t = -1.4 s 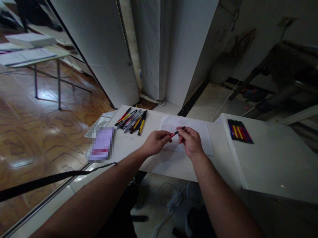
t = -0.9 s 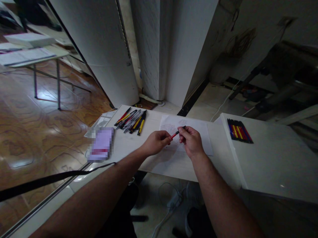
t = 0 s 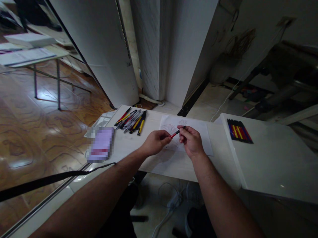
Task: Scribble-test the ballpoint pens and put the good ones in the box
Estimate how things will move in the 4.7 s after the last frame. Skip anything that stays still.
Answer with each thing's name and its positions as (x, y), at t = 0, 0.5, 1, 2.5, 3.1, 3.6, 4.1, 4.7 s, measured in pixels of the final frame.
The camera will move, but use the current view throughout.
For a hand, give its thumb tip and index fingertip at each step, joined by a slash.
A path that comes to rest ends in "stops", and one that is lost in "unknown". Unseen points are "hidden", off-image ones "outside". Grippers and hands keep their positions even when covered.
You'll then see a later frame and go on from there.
red ballpoint pen with black grip: (172, 136) (172, 136) (171, 136) (172, 138) (172, 140) (172, 141) (172, 141) (160, 129)
left hand: (172, 139)/(171, 140) (172, 140)/(170, 140) (172, 140)/(168, 139) (174, 140)/(171, 142) (174, 143)/(174, 145) (175, 144)/(172, 145) (175, 142)/(173, 142) (162, 126)/(159, 128)
right hand: (180, 129)/(179, 127) (180, 130)/(178, 128) (179, 130)/(178, 128) (179, 129)/(177, 128) (179, 129)/(176, 128) (178, 129)/(176, 130) (177, 130)/(175, 129) (167, 140)/(167, 136)

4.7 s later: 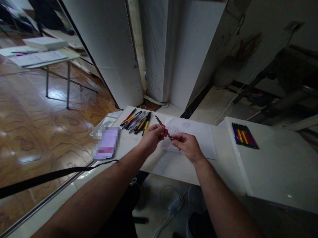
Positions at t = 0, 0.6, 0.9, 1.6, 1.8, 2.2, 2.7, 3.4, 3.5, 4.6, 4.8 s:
red ballpoint pen with black grip: (165, 130) (167, 131) (168, 132) (168, 133) (169, 134) (177, 136) (193, 136) (190, 137) stops
left hand: (167, 128)/(164, 129) (169, 129)/(165, 131) (168, 128)/(165, 129) (166, 127)/(164, 130) (169, 129)/(166, 131) (171, 135)/(172, 133) (166, 145)/(169, 140) stops
right hand: (171, 142)/(171, 137) (171, 142)/(171, 137) (171, 144)/(171, 140) (170, 149)/(169, 136) (170, 147)/(169, 137) (176, 139)/(176, 131) (186, 135)/(187, 127) (180, 137)/(179, 136) stops

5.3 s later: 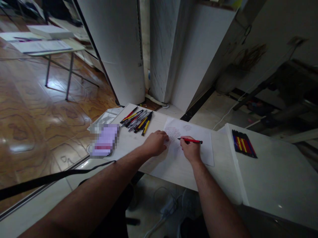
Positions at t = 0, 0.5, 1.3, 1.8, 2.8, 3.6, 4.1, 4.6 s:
red ballpoint pen with black grip: (191, 140) (192, 141) (185, 142) (183, 137) (184, 138) (171, 126) (174, 128) (184, 131)
left hand: (164, 147)/(168, 142) (164, 147)/(168, 142) (170, 142)/(171, 141) (178, 144)/(177, 145) (179, 144)/(177, 145) (176, 137)/(172, 136) (179, 139)/(175, 139) (189, 141)/(186, 140)
right hand: (182, 139)/(181, 138) (183, 139)/(182, 138) (186, 138)/(184, 130) (189, 135)/(186, 130) (189, 135)/(187, 131) (176, 141)/(176, 139) (178, 142)/(177, 141) (188, 146)/(188, 147)

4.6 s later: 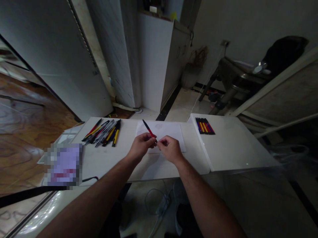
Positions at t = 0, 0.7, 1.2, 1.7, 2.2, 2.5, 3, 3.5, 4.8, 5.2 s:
red ballpoint pen with black grip: (150, 131) (179, 131) (214, 125) (213, 126) stops
yellow ballpoint pen (barrel): (117, 134) (117, 134) (117, 134) (117, 134) (117, 134) (117, 134) (117, 134) (117, 134) (129, 131) (152, 138)
left hand: (157, 139)/(156, 138) (159, 148)/(159, 146) (159, 148)/(159, 145) (159, 148)/(158, 145) (159, 148)/(158, 146) (159, 148)/(159, 145) (159, 148)/(159, 145) (158, 151)/(159, 147) (126, 140)/(127, 137) (145, 145)/(147, 142)
right hand: (158, 143)/(159, 144) (182, 138)/(181, 138) (216, 132)/(216, 131) (215, 130)/(216, 130) (215, 129)/(214, 129) (215, 130)/(214, 129) (214, 130)/(214, 129) (206, 131)/(206, 132) (160, 141)/(160, 141) (160, 129)/(160, 131)

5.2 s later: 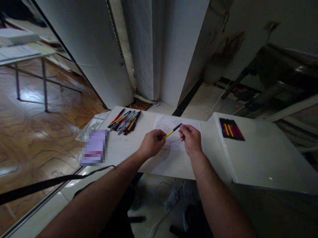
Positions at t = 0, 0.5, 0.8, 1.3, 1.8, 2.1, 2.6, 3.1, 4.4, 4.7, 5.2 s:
left hand: (163, 139)/(165, 137) (167, 141)/(167, 138) (167, 141)/(168, 140) (169, 142)/(168, 140) (167, 140)/(170, 142) (168, 140)/(169, 140) (169, 143)/(170, 142) stops
right hand: (181, 125)/(180, 127) (181, 126)/(183, 129) (181, 126)/(183, 129) (182, 127)/(182, 128) (182, 127)/(181, 127) (182, 126)/(182, 127) (181, 128)/(182, 128) (181, 128)/(181, 124) (177, 130)/(177, 126) stops

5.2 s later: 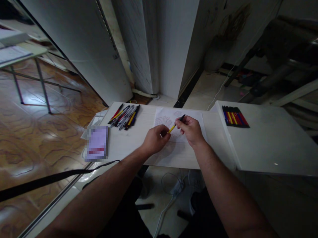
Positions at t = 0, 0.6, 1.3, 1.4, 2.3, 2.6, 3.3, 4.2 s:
yellow ballpoint pen (barrel): (171, 130) (171, 129) (170, 129) (170, 129) (165, 128) (163, 126) (164, 128) (159, 126)
black pen grip section: hidden (180, 118) (181, 117) (182, 117) (192, 111) (193, 112) (192, 113) (186, 116)
left hand: (169, 135)/(169, 134) (168, 134)/(169, 133) (167, 134)/(168, 133) (167, 134)/(168, 133) (164, 132)/(164, 132) (163, 128)/(163, 127) (163, 129)/(165, 127) (157, 127)/(158, 125)
right hand: (176, 121)/(177, 121) (178, 119)/(177, 117) (179, 117)/(178, 117) (180, 117)/(178, 117) (190, 112)/(189, 112) (191, 112)/(189, 112) (191, 112)/(189, 113) (183, 116)/(182, 116)

